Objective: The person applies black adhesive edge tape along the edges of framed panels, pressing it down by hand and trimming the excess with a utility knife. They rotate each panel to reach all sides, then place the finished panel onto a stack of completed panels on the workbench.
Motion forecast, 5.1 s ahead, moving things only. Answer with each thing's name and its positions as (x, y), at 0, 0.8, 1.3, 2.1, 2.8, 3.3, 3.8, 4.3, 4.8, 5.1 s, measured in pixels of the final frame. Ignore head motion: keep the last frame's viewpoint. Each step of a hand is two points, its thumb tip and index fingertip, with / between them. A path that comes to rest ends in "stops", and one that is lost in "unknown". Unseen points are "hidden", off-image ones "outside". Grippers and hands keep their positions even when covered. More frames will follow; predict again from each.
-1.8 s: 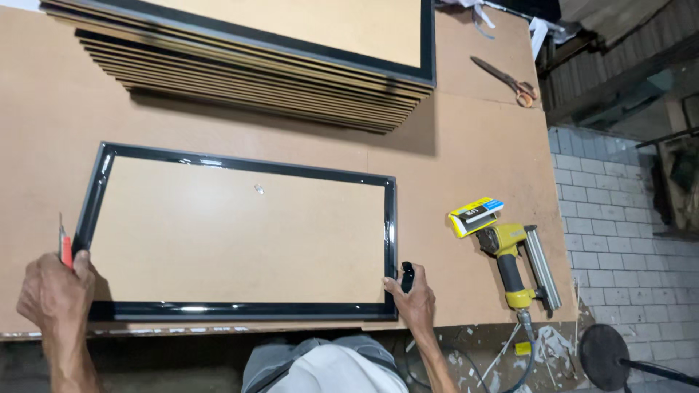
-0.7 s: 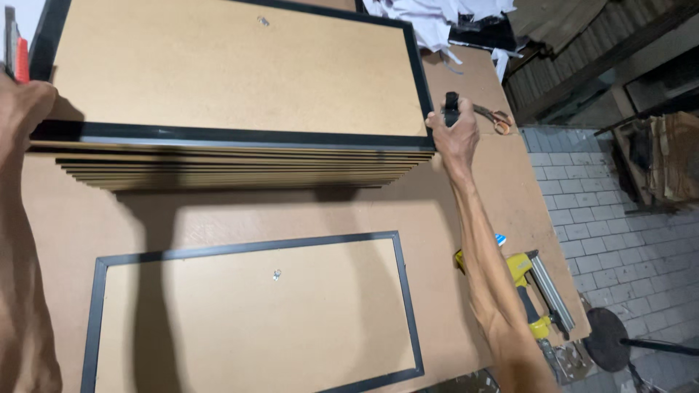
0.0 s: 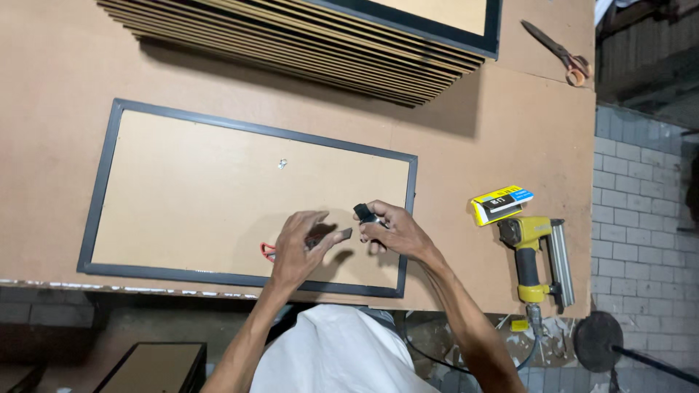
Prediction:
red utility knife: (286, 251) (286, 251) (286, 251) (286, 251) (286, 251) (286, 251) (315, 246) (391, 208) (393, 196) (349, 206)
roll of black tape: (369, 218) (350, 161) (351, 152) (452, 168) (434, 173) (434, 172) (430, 174) (423, 169) (420, 166) (444, 199)
left hand: (339, 238)/(324, 214) (123, 116)/(117, 119) (127, 108)/(117, 110) (179, 141)/(134, 126) unknown
right hand: (362, 228)/(359, 220) (353, 165)/(347, 139) (352, 154)/(348, 129) (431, 167)/(436, 162) (426, 175)/(430, 171) (423, 171)/(426, 171) (420, 172)/(421, 179) (414, 168)/(414, 167) (413, 159)/(415, 162) (443, 181)/(438, 181)

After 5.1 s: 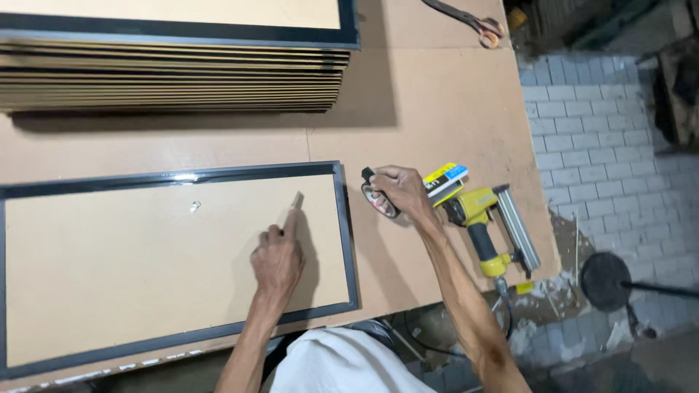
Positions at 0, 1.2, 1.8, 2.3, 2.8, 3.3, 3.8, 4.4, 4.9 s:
red utility knife: (288, 227) (231, 259) (231, 259) (231, 259) (231, 259) (231, 259) (295, 303) (303, 311) (312, 315)
roll of black tape: (379, 196) (347, 284) (345, 369) (350, 363) (349, 355) (349, 356) (347, 355) (334, 353) (357, 386)
left hand: (296, 241)/(293, 206) (335, 169)/(335, 166) (337, 172)/(325, 161) (340, 171)/(326, 158) (351, 294)/(340, 243) (350, 234)/(330, 178) (276, 315)/(307, 283) (293, 332)/(325, 310) (316, 328)/(336, 317)
right hand: (373, 180)/(370, 180) (344, 274)/(357, 251) (340, 360)/(348, 345) (345, 343)/(351, 338) (342, 324)/(344, 323) (345, 327)/(345, 320) (344, 322)/(339, 325) (334, 328)/(328, 329) (354, 359)/(355, 354)

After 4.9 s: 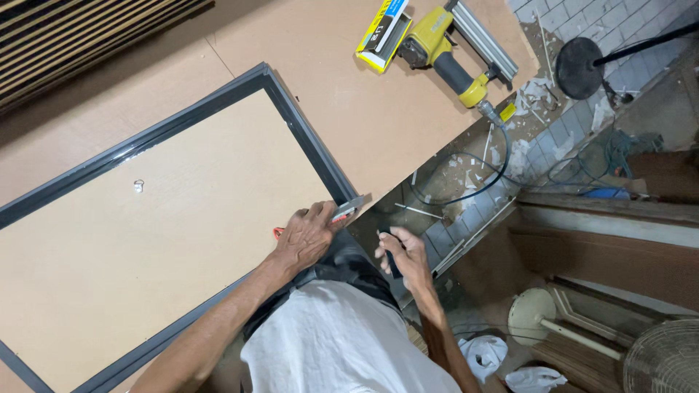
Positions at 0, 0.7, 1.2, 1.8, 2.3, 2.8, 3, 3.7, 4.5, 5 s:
black-framed panel: (158, 240) (163, 232) (251, 186) (191, 212) stops
red utility knife: (322, 219) (194, 217) stops
roll of black tape: (391, 255) (377, 184) (384, 166) (202, 306) (159, 314) (138, 323) (139, 323) (208, 380) (209, 359) (203, 359)
left hand: (332, 229)/(345, 210) (15, 225)/outside unknown
right hand: (378, 237)/(377, 233) (356, 203)/(364, 170) (355, 184)/(362, 154) (178, 325)/(199, 286) (137, 332)/(147, 295) (124, 319)/(140, 277) (124, 317)/(140, 276) (201, 373)/(210, 357) (192, 350)/(204, 338) (189, 345)/(188, 345)

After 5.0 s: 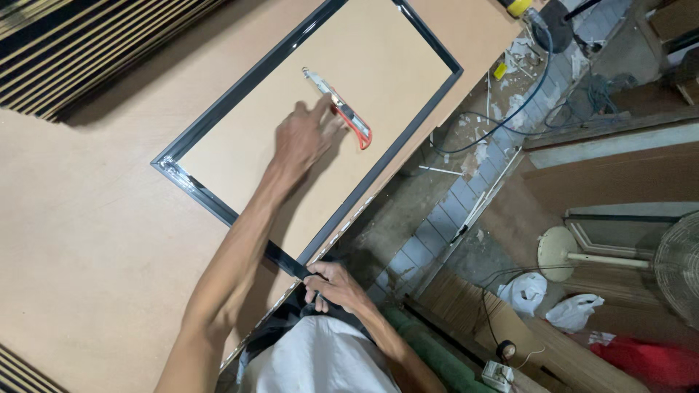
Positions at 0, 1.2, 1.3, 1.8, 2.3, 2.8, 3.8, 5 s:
black-framed panel: (317, 131) (317, 131) (317, 131) (304, 134) (304, 143) (329, 129) stops
red utility knife: (341, 109) (264, 250) (265, 250) (270, 265) (256, 285) (311, 147) (323, 85) (323, 85)
roll of black tape: (320, 289) (320, 285) (322, 290) (471, 100) (456, 75) (443, 68) (366, 148) (455, 44)
left hand: (348, 116)/(332, 87) (290, 261)/(237, 232) (295, 258)/(236, 231) (306, 281)/(254, 258) (288, 283)/(257, 281) (317, 137)/(265, 133) (265, 257)/(263, 264) unknown
right hand: (306, 277)/(302, 280) (306, 275)/(307, 283) (311, 284)/(313, 293) (457, 114)/(474, 80) (446, 89)/(447, 66) (439, 75)/(432, 63) (372, 151)/(336, 146) (452, 52)/(440, 52)

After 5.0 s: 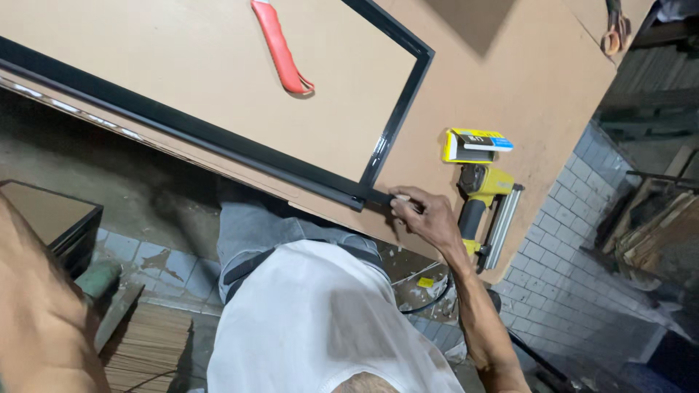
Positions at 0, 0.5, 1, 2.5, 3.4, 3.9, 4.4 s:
black-framed panel: (208, 66) (208, 66) (208, 66) (208, 66) (208, 66) (208, 66) (204, 39)
red utility knife: (278, 44) (278, 44) (278, 44) (293, 17) (332, 235) (194, 147) outside
roll of black tape: (408, 207) (393, 206) (382, 204) (377, 195) (367, 202) (382, 192) (396, 189)
right hand: (399, 207)/(396, 195) (379, 200)/(383, 207) (376, 200)/(379, 201) (367, 190)/(369, 191) (365, 195)/(362, 196) (371, 197)/(387, 177) (378, 174)/(401, 177)

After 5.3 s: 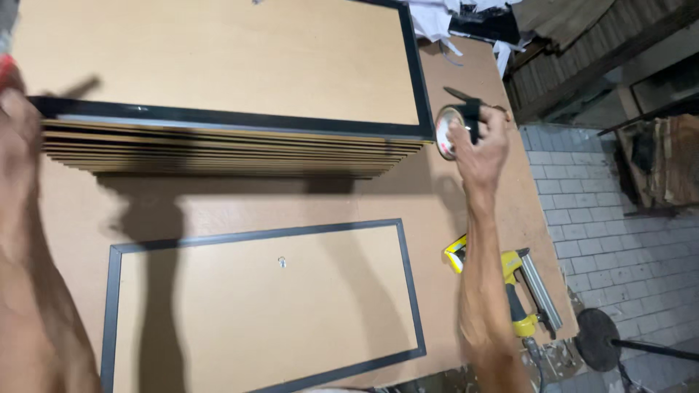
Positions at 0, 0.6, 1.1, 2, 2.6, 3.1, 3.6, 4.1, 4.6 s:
black-framed panel: (262, 311) (262, 311) (262, 311) (262, 311) (262, 311) (262, 311) (262, 311) (252, 324) (256, 311)
red utility knife: (7, 68) (291, 337) (291, 337) (291, 337) (291, 337) (291, 337) (291, 337) (291, 337) (312, 328)
roll of black tape: (457, 129) (346, 301) (349, 260) (415, 218) (417, 230) (412, 230) (410, 233) (414, 231) (409, 226)
left hand: (99, 123)/(52, 93) (331, 302)/(322, 293) (118, 258)/(113, 258) (106, 258)/(80, 255) (162, 251)/(145, 250) (314, 238)/(296, 205) (392, 231)/(370, 194) (124, 249)/(116, 249) (297, 351)/(288, 336)
right hand: (453, 130)/(466, 119) (341, 311)/(333, 295) (348, 263)/(335, 235) (398, 224)/(393, 212) (409, 231)/(410, 225) (408, 229)/(408, 226) (407, 234)/(408, 237) (407, 232)/(409, 237) (396, 226)/(400, 225)

